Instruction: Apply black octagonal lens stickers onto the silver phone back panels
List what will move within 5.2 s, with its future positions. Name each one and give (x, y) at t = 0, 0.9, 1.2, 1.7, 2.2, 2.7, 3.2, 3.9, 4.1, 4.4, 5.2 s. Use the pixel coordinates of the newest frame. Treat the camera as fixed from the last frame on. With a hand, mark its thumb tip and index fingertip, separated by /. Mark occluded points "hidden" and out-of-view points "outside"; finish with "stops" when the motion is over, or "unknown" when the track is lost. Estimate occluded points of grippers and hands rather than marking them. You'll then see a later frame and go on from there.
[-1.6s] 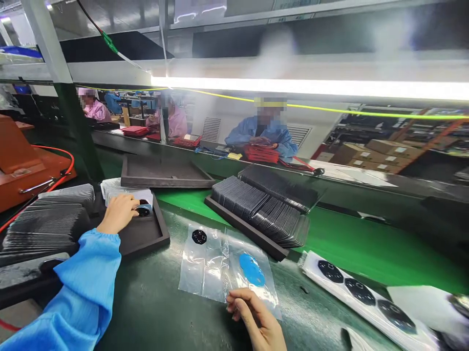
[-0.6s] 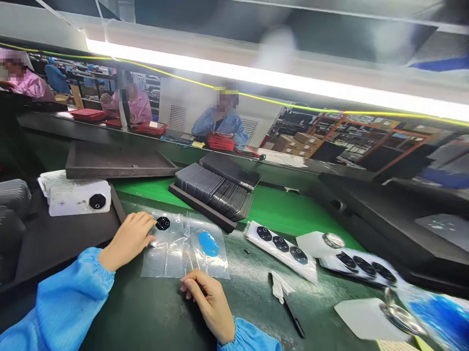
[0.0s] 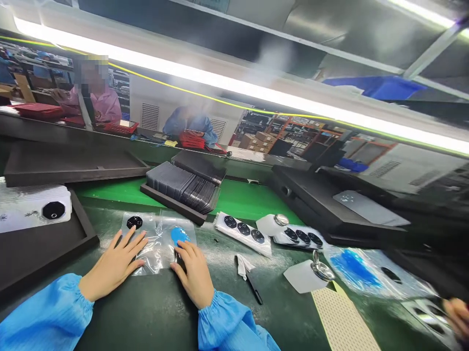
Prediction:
sheet of six black lens stickers: (243, 229) (244, 229) (244, 229) (245, 230) (204, 268) (169, 285) (168, 285) (167, 285) (169, 283) (147, 305) (142, 275)
left hand: (144, 261)/(152, 238) outside outside outside (167, 270)/(171, 264) (160, 257)/(161, 255) (157, 257)/(158, 256) (156, 257)/(157, 260) (157, 255)/(158, 259) (152, 248)/(155, 257) (150, 222)/(145, 225)
right hand: (174, 263)/(172, 249) (239, 226)/(241, 221) (240, 224)/(242, 219) (239, 225)/(241, 223) (208, 257)/(207, 262) (183, 272)/(183, 282) (181, 271)/(180, 279) (181, 273)/(179, 280) (181, 271)/(178, 279) (179, 274)/(168, 273) (170, 244)/(177, 232)

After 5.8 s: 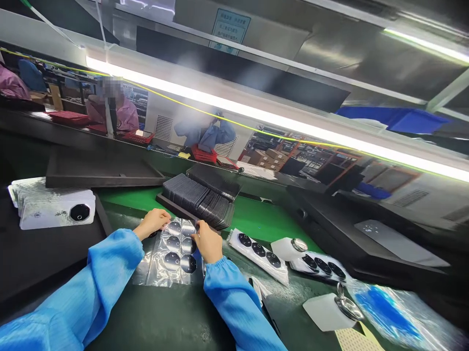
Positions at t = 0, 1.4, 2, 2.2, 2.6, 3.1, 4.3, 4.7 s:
clear protective film: hidden hidden hidden (175, 239) (181, 248) (181, 250) (179, 257) (181, 280)
left hand: (174, 215)/(173, 215) (175, 222)/(173, 218) (174, 219)/(172, 214) (172, 218)/(171, 213) (176, 220)/(175, 213) (183, 229)/(184, 223) stops
right hand: (192, 232)/(193, 225) (171, 219)/(170, 218) (170, 220)/(170, 218) (170, 223)/(171, 221) (181, 241)/(182, 245) (191, 226)/(185, 221) (187, 236)/(188, 235) (189, 296)/(188, 296)

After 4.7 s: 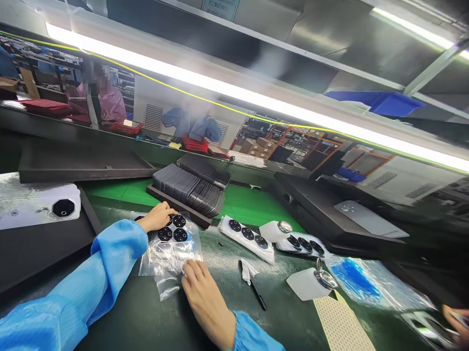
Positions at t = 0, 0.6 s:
clear protective film: (174, 269) outside
left hand: (174, 219)/(175, 213) (192, 255)/(202, 264)
right hand: (181, 283)/(181, 283) outside

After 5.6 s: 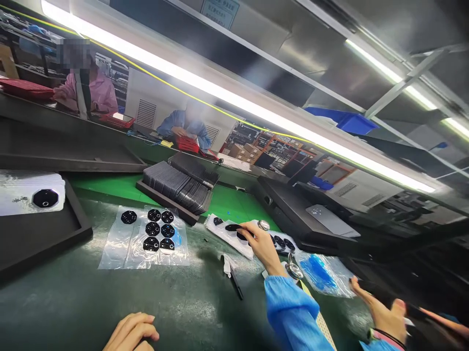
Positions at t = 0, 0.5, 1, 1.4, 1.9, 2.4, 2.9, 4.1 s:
sheet of six black lens stickers: (232, 230) (186, 279) (174, 286) (169, 290) (150, 281) (138, 313) (126, 334) (74, 253)
right hand: (237, 226)/(236, 231) (188, 266)/(184, 272) (175, 275)/(173, 282) (171, 285)/(167, 289) (159, 271)/(149, 275) (162, 250)/(164, 257) (156, 286)/(158, 276) (181, 238)/(174, 226)

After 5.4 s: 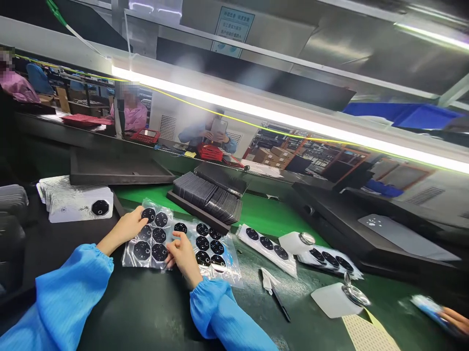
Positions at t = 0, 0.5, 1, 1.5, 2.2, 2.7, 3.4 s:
left hand: (151, 218)/(148, 217) (148, 211)/(146, 209) (148, 210)/(145, 207) (145, 210)/(142, 206) (156, 218)/(156, 213) (158, 222)/(159, 214) (156, 222)/(165, 215)
right hand: (165, 241)/(170, 235) (166, 231)/(166, 229) (145, 207)/(147, 202) (148, 222)/(148, 219) (152, 234)/(154, 230) (155, 240)/(154, 244) (161, 236)/(160, 241)

